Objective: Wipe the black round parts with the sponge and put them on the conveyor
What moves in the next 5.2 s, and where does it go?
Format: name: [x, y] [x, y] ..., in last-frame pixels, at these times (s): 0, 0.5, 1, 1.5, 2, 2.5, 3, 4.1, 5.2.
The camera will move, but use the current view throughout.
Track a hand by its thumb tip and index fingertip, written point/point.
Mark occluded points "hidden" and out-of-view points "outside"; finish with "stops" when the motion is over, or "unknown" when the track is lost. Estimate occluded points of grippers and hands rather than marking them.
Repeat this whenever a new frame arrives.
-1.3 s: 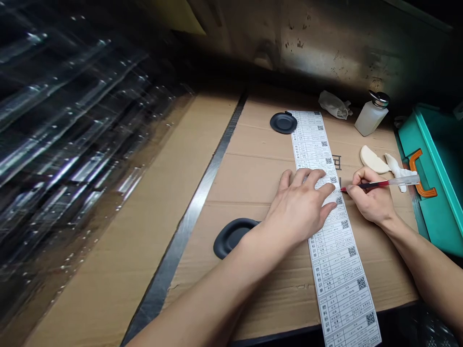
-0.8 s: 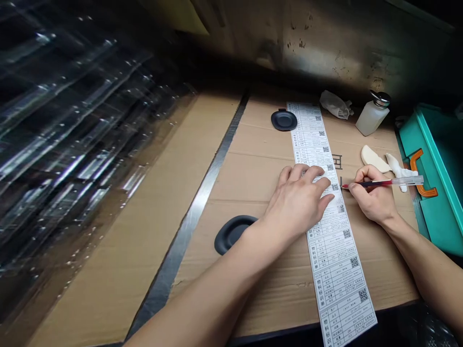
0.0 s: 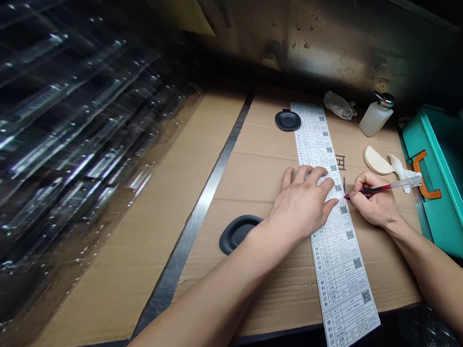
white printed label strip: [332, 216] [332, 215] [332, 204] [330, 196] [330, 197] [331, 196] [324, 182] [323, 175] [319, 161]
red pen: [383, 188] [387, 186] [390, 189] [392, 203] [390, 204] [389, 203] [395, 202] [393, 208] [397, 207]
left hand: [334, 198]/[333, 189] [334, 196]/[333, 187] [336, 197]/[332, 188] [336, 205]/[333, 188] [337, 205]/[333, 188] [336, 205]/[334, 188] [333, 193]/[332, 190] [341, 208]/[335, 190] [338, 204]/[335, 187]
right hand: [353, 194]/[359, 194] [356, 192]/[363, 193] [358, 192]/[365, 192] [356, 203]/[365, 205] [355, 203]/[364, 205] [357, 206]/[364, 208] [359, 203]/[367, 205] [359, 213]/[368, 215] [362, 211]/[371, 212]

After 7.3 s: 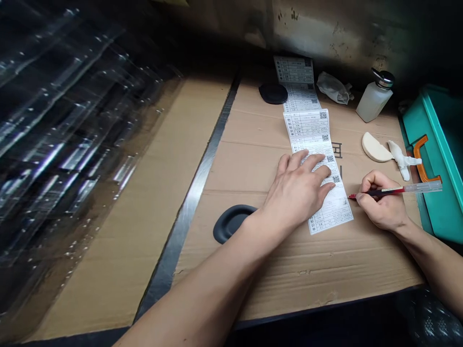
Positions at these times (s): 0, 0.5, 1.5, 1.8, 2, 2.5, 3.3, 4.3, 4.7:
white printed label strip: [310, 140] [307, 138] [307, 138] [308, 137] [317, 147] [345, 201] [346, 201] [353, 206] [356, 213]
red pen: [396, 192] [398, 193] [400, 192] [411, 188] [412, 185] [384, 188] [370, 174] [380, 172] [378, 178]
left hand: [331, 185]/[330, 175] [337, 198]/[330, 173] [337, 198]/[330, 173] [337, 199]/[330, 174] [342, 207]/[337, 183] [341, 189]/[336, 167] [343, 180]/[346, 174] [348, 182]/[350, 175] [355, 191]/[356, 182]
right hand: [358, 196]/[367, 196] [360, 197]/[370, 197] [365, 198]/[374, 199] [370, 181]/[380, 185] [381, 167]/[387, 169] [372, 173]/[365, 167] [367, 182]/[364, 168] [386, 169]/[381, 174] [379, 180]/[368, 179]

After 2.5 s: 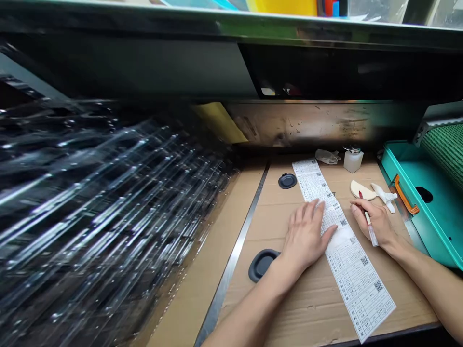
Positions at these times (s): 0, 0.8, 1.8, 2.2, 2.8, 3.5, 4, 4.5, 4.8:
white printed label strip: [339, 236] [338, 236] [342, 238] [344, 244] [325, 215] [325, 207] [343, 227] [353, 244] [342, 217]
red pen: [367, 219] [353, 210] [357, 208] [356, 212] [302, 125] hidden hidden hidden hidden
left hand: [333, 226]/[328, 210] [332, 219]/[336, 214] [334, 220]/[336, 214] [340, 226]/[341, 219] [342, 223]/[341, 215] [344, 223]/[340, 221] [339, 224]/[332, 206] [354, 234]/[355, 224] [316, 197]/[318, 189]
right hand: [355, 209]/[350, 205] [352, 217]/[347, 207] [358, 205]/[359, 209] [354, 214]/[351, 214] [303, 119]/[307, 123] [282, 121]/[298, 125] [343, 204]/[350, 208] unknown

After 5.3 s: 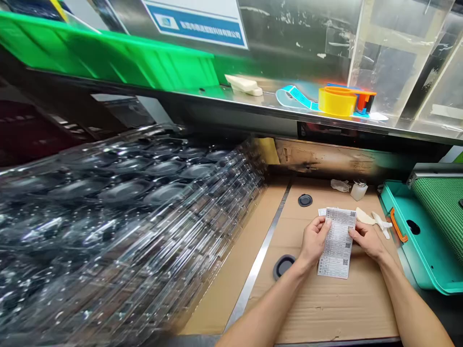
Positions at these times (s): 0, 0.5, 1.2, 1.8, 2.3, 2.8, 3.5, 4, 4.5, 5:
white printed label strip: [337, 241] [354, 215] [335, 247] [340, 251] [338, 247] [339, 236] [338, 232] [340, 223] [342, 222] [333, 220]
left hand: [334, 220]/[334, 221] [329, 216]/[334, 225] [330, 217]/[330, 220] [339, 232]/[341, 223] [332, 221]/[325, 213] [341, 231]/[339, 222] [327, 216]/[338, 225] [336, 223]/[336, 216] [331, 218]/[335, 221] [334, 223]/[321, 205]
right hand: [348, 230]/[345, 234] [363, 221]/[356, 219] [357, 228]/[351, 219] [349, 232]/[349, 218] [348, 238]/[340, 234] [355, 231]/[351, 225] [353, 238]/[343, 237] [351, 229]/[347, 232] [350, 225]/[349, 230] [346, 232]/[344, 227]

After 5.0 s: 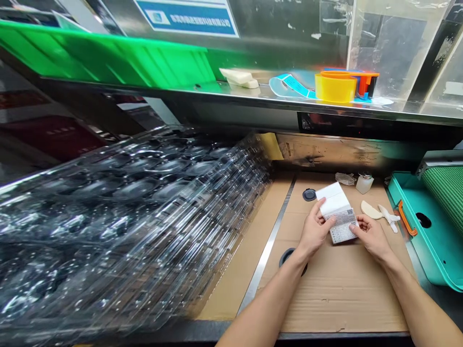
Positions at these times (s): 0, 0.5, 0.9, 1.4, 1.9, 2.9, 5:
white printed label strip: [338, 213] [348, 225] [342, 224] [339, 212] [411, 96] [397, 111] [396, 112]
orange dispenser with yellow tape: [345, 88] [345, 88] [345, 88] [345, 88] [345, 88] hidden [358, 76]
left hand: [338, 216]/[325, 198] [345, 223]/[347, 220] [338, 216]/[337, 212] [326, 205]/[331, 207] [362, 114]/[363, 111] unknown
right hand: [350, 225]/[349, 220] [355, 223]/[360, 217] [348, 228]/[344, 227] [348, 215]/[348, 212] [422, 98]/[429, 98] [415, 114]/[412, 109] [414, 114]/[412, 110]

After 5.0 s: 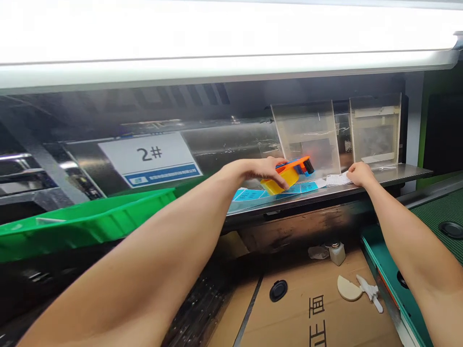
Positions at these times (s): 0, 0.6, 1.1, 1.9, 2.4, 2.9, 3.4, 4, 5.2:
white printed label strip: [337, 179] [339, 176] [340, 184] [345, 184] [349, 184] [349, 184] [349, 184] hidden hidden
orange dispenser with yellow tape: [288, 175] [300, 175] [313, 182] [315, 183] [315, 183] [315, 183] [315, 183] hidden hidden
cream half-round sponge: [349, 288] [349, 288] [349, 288] [349, 288] [342, 312] hidden hidden [316, 292] hidden
black round part: [452, 229] [452, 229] [452, 229] [452, 229] [452, 229] [399, 241] [325, 298] [334, 287] hidden
left hand: [289, 186]/[292, 171] [305, 187]/[306, 173] [315, 189]/[317, 169] outside outside [414, 253]/[403, 234] [332, 284]/[329, 292] [309, 293]/[321, 288] unknown
right hand: [349, 178]/[348, 174] [351, 170]/[350, 168] [349, 178]/[348, 175] [337, 195]/[333, 193] [346, 327]/[347, 313] unknown

